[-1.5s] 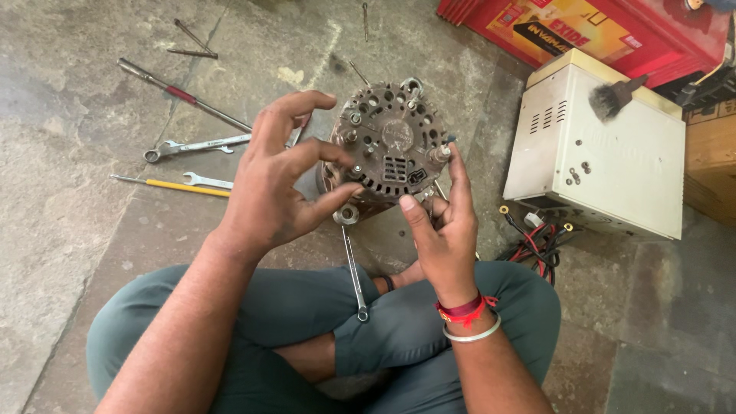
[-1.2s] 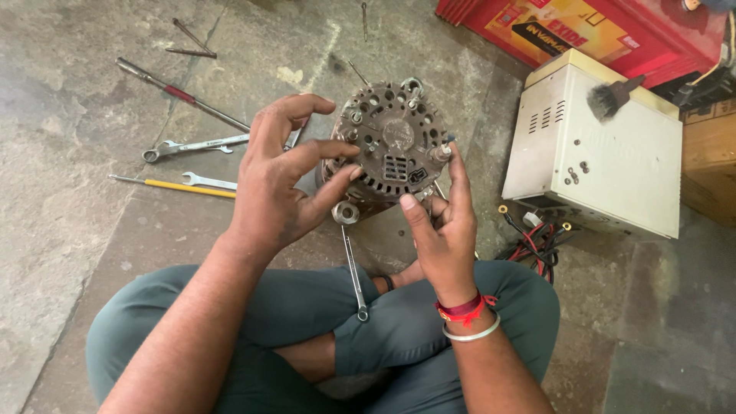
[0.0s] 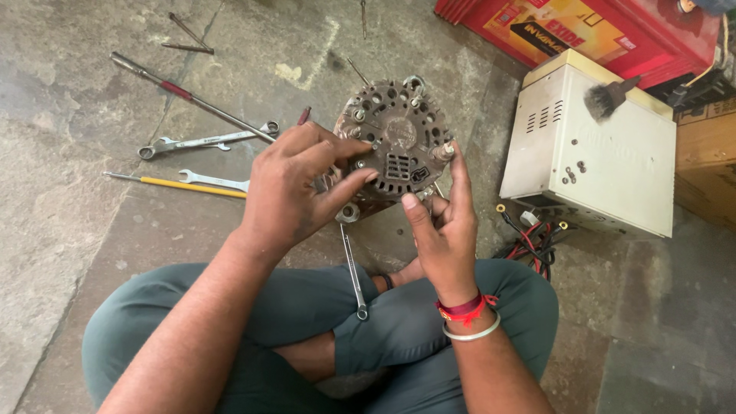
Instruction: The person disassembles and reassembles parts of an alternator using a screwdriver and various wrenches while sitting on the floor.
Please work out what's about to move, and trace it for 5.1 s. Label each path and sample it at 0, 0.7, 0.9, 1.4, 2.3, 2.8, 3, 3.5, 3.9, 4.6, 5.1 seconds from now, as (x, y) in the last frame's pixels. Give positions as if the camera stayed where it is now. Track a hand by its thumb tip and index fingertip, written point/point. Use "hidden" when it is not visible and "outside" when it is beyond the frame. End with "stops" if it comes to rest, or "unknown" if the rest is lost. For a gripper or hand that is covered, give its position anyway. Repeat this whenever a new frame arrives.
small open-end wrench: (428, 194) (433, 195) (431, 195) (433, 196) (431, 194) (430, 195) (424, 198) (437, 210) (403, 245) (362, 258) (536, 195)
small metal nut: (360, 164) (365, 165) (364, 165) (362, 167) (363, 166) (363, 168) (363, 167) (367, 150) hidden hidden hidden
left hand: (368, 177)/(360, 151) (372, 177)/(358, 159) (371, 171)/(359, 154) (325, 132)/(340, 135) (363, 177)/(355, 157) (366, 178)/(359, 155) (361, 175)/(355, 153) (346, 155)/(332, 145) (356, 235)/(360, 244) (329, 196)/(390, 216) (382, 263)/(362, 254)
right hand: (408, 198)/(455, 147) (410, 199)/(459, 150) (410, 199)/(458, 151) (410, 198)/(460, 149) (411, 198)/(460, 149) (411, 199)/(458, 151) (406, 199)/(455, 147) (417, 202)/(457, 153) (373, 246)/(375, 234) (360, 267)/(360, 251) (523, 215)/(527, 204)

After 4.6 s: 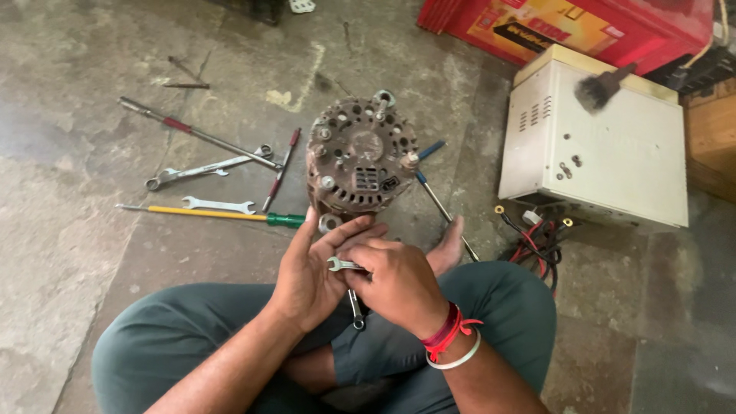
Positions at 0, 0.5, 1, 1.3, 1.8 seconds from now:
small open-end wrench: (345, 266) (517, 189) (608, 187) (525, 214) (375, 263)
left hand: (307, 210)/(371, 223) (366, 270)/(349, 263) (352, 233)/(283, 171) (391, 222)/(296, 140) (354, 211)/(334, 124)
right hand: (343, 275)/(343, 259) (506, 211)/(510, 199) (589, 186)/(598, 188) (517, 190)/(516, 183) (384, 262)/(382, 258)

